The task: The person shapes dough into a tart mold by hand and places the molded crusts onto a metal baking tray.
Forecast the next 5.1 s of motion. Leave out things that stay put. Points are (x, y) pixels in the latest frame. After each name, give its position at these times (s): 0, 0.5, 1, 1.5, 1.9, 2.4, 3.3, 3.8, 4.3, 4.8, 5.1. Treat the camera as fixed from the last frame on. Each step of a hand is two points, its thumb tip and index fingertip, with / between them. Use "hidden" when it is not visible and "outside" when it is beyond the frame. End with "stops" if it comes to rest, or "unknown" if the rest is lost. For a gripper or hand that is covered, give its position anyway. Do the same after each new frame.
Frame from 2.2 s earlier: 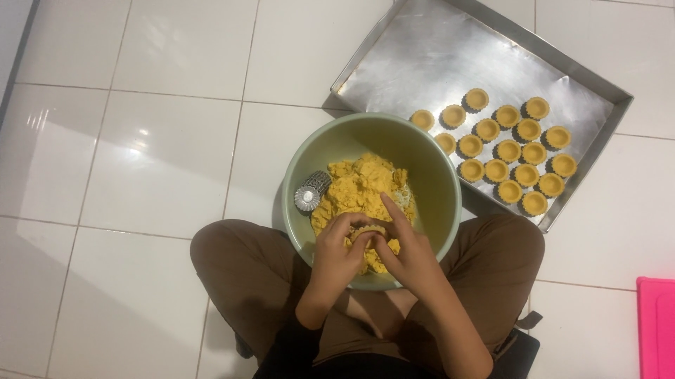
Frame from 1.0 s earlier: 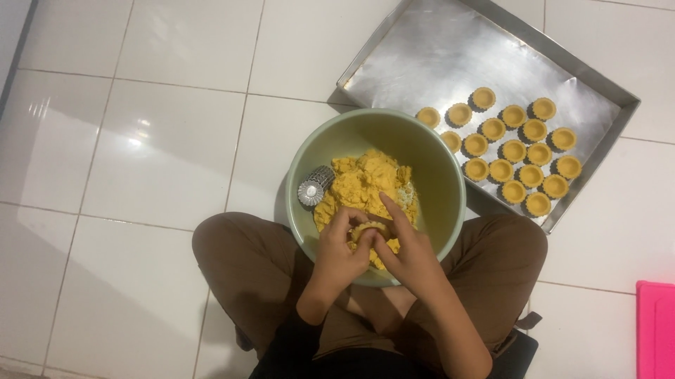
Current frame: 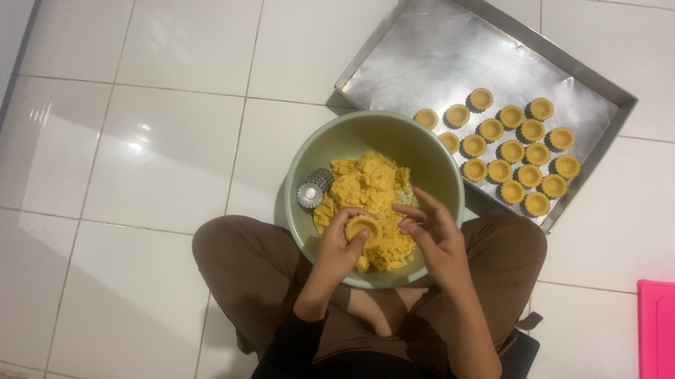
fluted tart mold lined with dough: (362, 228) (367, 236) (369, 249) (378, 245) (386, 241) (384, 241) hidden hidden (398, 250) (387, 235) (397, 217)
left hand: (368, 228)/(369, 214) (358, 217)/(379, 213) (361, 220)/(372, 218) (370, 223)/(379, 222) (376, 220)/(391, 217) (379, 224)/(394, 220) (379, 219)/(394, 216) (377, 219)/(396, 219) (380, 224)/(405, 219) (366, 202)/(385, 216) (381, 194)/(396, 203)
right hand: (408, 228)/(413, 189) (385, 224)/(363, 220) (399, 232)/(370, 212) (388, 226)/(375, 206) (420, 227)/(381, 227) (415, 223)/(389, 212) (388, 225)/(369, 219) (396, 238)/(370, 227) (379, 254)/(369, 244) (424, 251)/(427, 196) (397, 245)/(404, 181)

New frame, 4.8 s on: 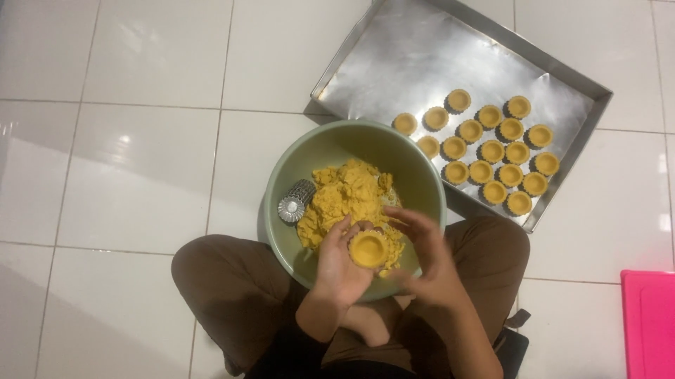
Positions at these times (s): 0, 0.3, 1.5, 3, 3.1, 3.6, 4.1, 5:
fluted tart mold lined with dough: (368, 249) (376, 233) (374, 236) (381, 243) (382, 247) (381, 249) (448, 194) (542, 114)
fluted metal tart mold: (291, 210) (291, 210) (291, 210) (291, 210) (291, 210) (291, 210) (291, 210) (301, 224)
left hand: (346, 217)/(365, 230) (360, 209)/(375, 216) (372, 230)/(370, 222) (381, 247)/(388, 227) (378, 246)/(387, 228) (380, 245)/(384, 231) (398, 226)/(388, 198) (280, 214)/(283, 210)
right hand: (404, 267)/(405, 210) (378, 261)/(380, 197) (383, 235)/(381, 219) (386, 245)/(387, 230) (385, 247)/(387, 231) (387, 251)/(390, 234) (461, 193)/(458, 193) (391, 276)/(384, 215)

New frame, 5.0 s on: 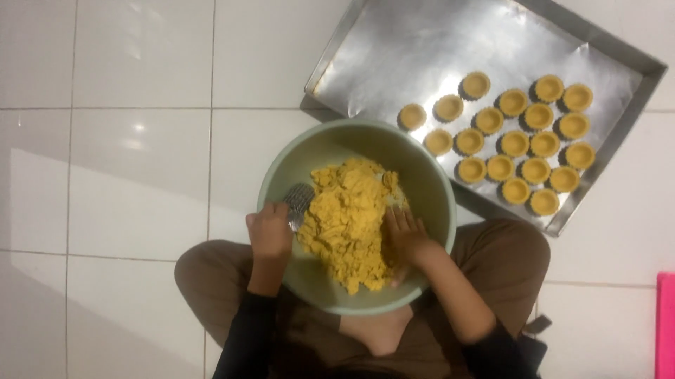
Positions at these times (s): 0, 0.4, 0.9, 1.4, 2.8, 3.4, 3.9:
fluted metal tart mold: (300, 236) (305, 243) (323, 251) (322, 247) stops
small lump of yellow dough: hidden hidden hidden (394, 271) (397, 258) (396, 261) (404, 243)
left hand: (281, 219)/(284, 214) (293, 244)/(295, 240) (311, 249)/(311, 245) (309, 248)/(309, 245) stops
right hand: (399, 284)/(391, 218) (384, 289)/(392, 262) (396, 252)/(400, 252) (396, 282)/(394, 277) (398, 269)/(400, 265) (397, 276)/(396, 257) (406, 256)/(411, 246)

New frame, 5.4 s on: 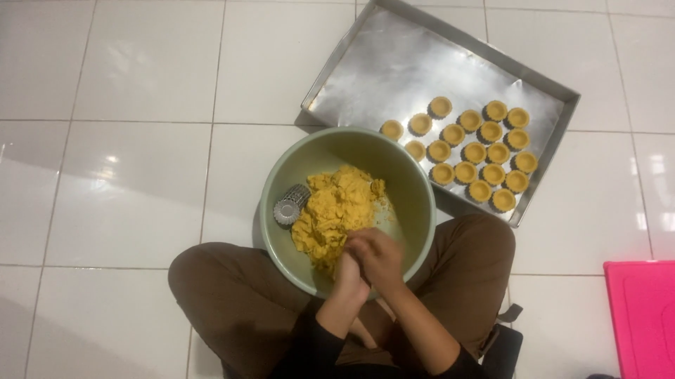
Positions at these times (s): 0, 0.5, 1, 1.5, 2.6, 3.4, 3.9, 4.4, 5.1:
left hand: (350, 231)/(365, 232) (340, 225)/(363, 229) (372, 240)/(368, 229) (366, 246)/(356, 233) (367, 249)/(355, 242) (370, 255)/(362, 246) (362, 256)/(363, 245) (354, 245)/(356, 238) (359, 246)/(359, 236)
right hand: (355, 240)/(356, 232) (396, 240)/(381, 209) (373, 254)/(377, 239) (368, 255)/(370, 241) (369, 257)/(379, 220) (377, 263)/(385, 223) (376, 259)/(383, 220) (368, 252)/(374, 210) (373, 252)/(380, 208)

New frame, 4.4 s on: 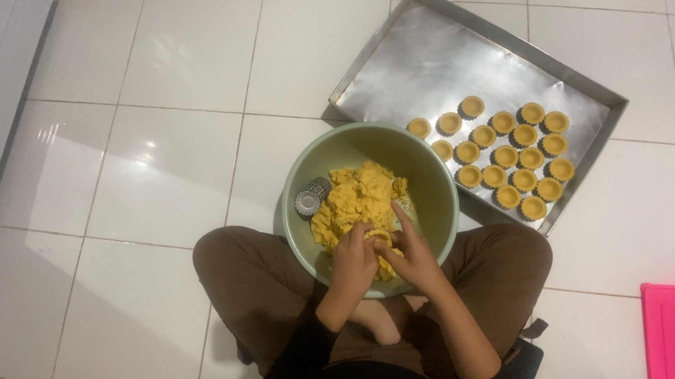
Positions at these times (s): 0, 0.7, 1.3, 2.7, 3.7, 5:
right hand: (386, 246)/(395, 204) (391, 246)/(401, 203) (391, 249)/(397, 207) (381, 248)/(392, 204) (381, 244)/(384, 204) (380, 249)/(383, 210)

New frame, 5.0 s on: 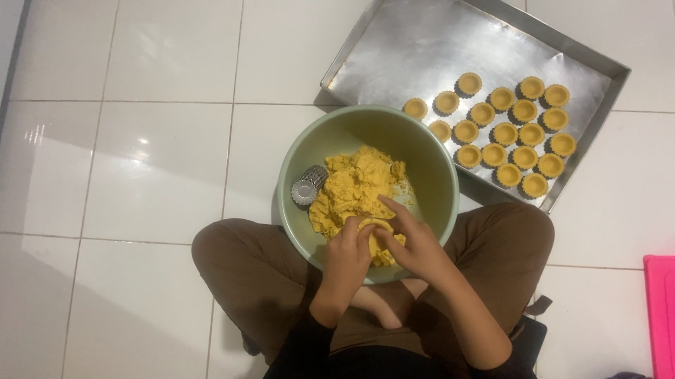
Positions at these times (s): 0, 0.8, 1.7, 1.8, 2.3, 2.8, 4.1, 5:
fluted metal tart mold: (374, 232) hidden (365, 233) hidden hidden hidden (363, 233) (361, 231)
small lump of yellow dough: (374, 230) hidden (365, 231) hidden hidden hidden (363, 232) (358, 231)
right hand: (379, 236)/(380, 196) (362, 239)/(354, 220) (377, 231)/(368, 223) (366, 236)/(361, 224) (362, 228)/(352, 217) (357, 244)/(353, 219) (381, 214)/(377, 198) (374, 237)/(366, 212)

